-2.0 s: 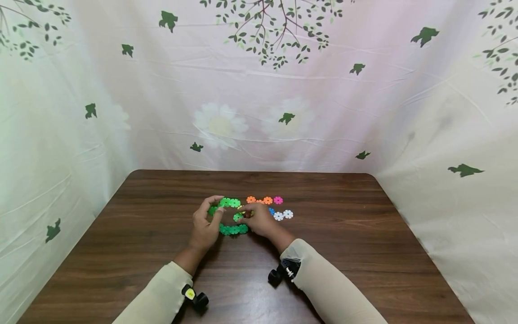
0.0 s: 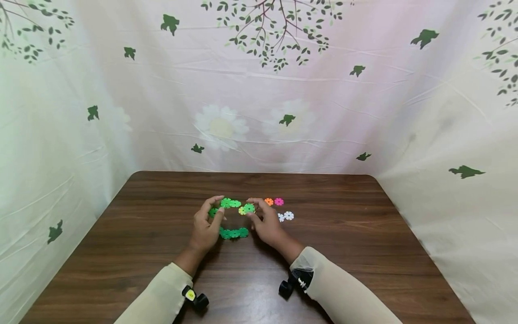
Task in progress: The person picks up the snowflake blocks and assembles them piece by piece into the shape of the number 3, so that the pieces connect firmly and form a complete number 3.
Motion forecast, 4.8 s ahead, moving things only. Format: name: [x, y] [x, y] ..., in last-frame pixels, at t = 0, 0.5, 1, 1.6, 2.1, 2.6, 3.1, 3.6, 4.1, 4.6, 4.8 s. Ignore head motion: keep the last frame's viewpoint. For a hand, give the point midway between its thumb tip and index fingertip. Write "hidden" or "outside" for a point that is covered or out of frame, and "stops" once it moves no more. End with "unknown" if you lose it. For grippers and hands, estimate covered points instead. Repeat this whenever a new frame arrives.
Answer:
green snowflake block chain: [215, 215] [217, 216] [218, 216] [219, 216] [220, 217] [221, 217] [223, 217] [226, 219] [231, 224] [218, 213] [216, 213]
light green snowflake block: [249, 209] [251, 205] [252, 204] [251, 204] [250, 205] [250, 206] [251, 206] [252, 202] [245, 204] [233, 191] [229, 191]
left hand: [226, 203] [228, 204] [229, 204] [230, 206] [233, 208] [234, 209] [235, 211] [239, 211] [239, 207] [235, 207] [232, 206]
right hand: [249, 209] [252, 205] [253, 204] [251, 205] [251, 206] [251, 207] [252, 208] [253, 202] [253, 199] [254, 204] [255, 206]

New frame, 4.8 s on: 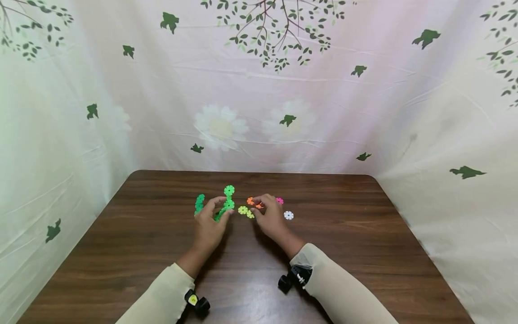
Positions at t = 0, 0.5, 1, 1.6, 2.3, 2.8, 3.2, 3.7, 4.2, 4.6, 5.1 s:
light green snowflake block: [229, 191] [229, 194] [231, 198] [233, 199] [232, 199] [231, 200] [233, 199] [232, 201] [232, 202] [232, 199] [230, 197]
yellow snowflake block: [250, 214] [250, 214] [250, 214] [249, 214] [248, 215] [244, 217] [242, 217] [241, 217] [241, 218] [241, 216] [237, 216]
right hand: [255, 207] [253, 213] [254, 214] [253, 216] [248, 218] [246, 220] [246, 222] [245, 225] [244, 225] [245, 223] [245, 212]

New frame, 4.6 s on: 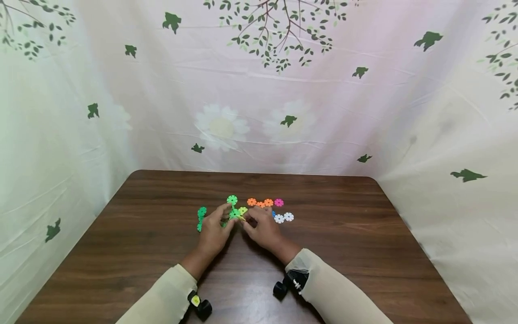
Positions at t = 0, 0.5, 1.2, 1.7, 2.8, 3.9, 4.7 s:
yellow snowflake block: [243, 211] [243, 211] [242, 211] [245, 214] [249, 219] stops

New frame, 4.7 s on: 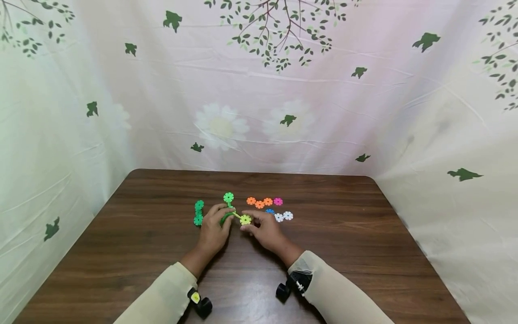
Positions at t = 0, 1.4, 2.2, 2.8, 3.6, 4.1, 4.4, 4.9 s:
left hand: [236, 215] [238, 218] [238, 218] [246, 225] stops
right hand: [243, 221] [243, 222] [246, 220] [247, 220] [258, 220] [268, 219] [264, 219] [262, 220]

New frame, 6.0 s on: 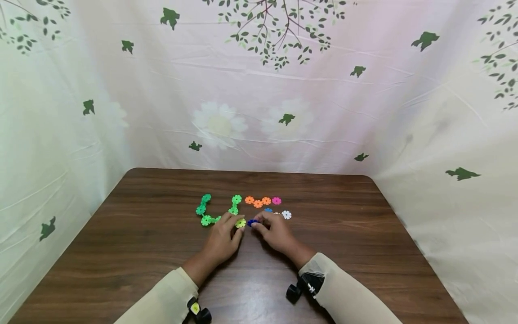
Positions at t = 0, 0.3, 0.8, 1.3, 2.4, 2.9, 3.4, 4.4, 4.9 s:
right hand: [255, 227] [254, 227] [254, 228] [253, 230] [251, 230] [264, 219] [268, 214] [266, 216] [260, 218]

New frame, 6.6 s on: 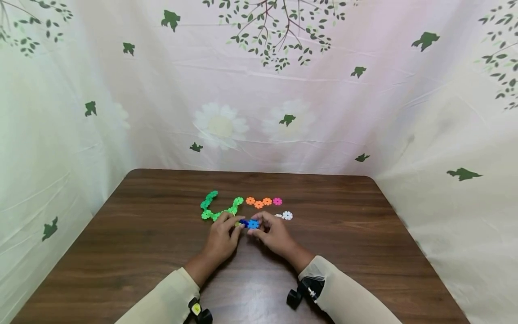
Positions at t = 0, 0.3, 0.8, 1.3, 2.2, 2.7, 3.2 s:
right hand: [252, 229] [252, 230] [252, 232] [251, 232] [260, 232] [266, 230] [272, 226]

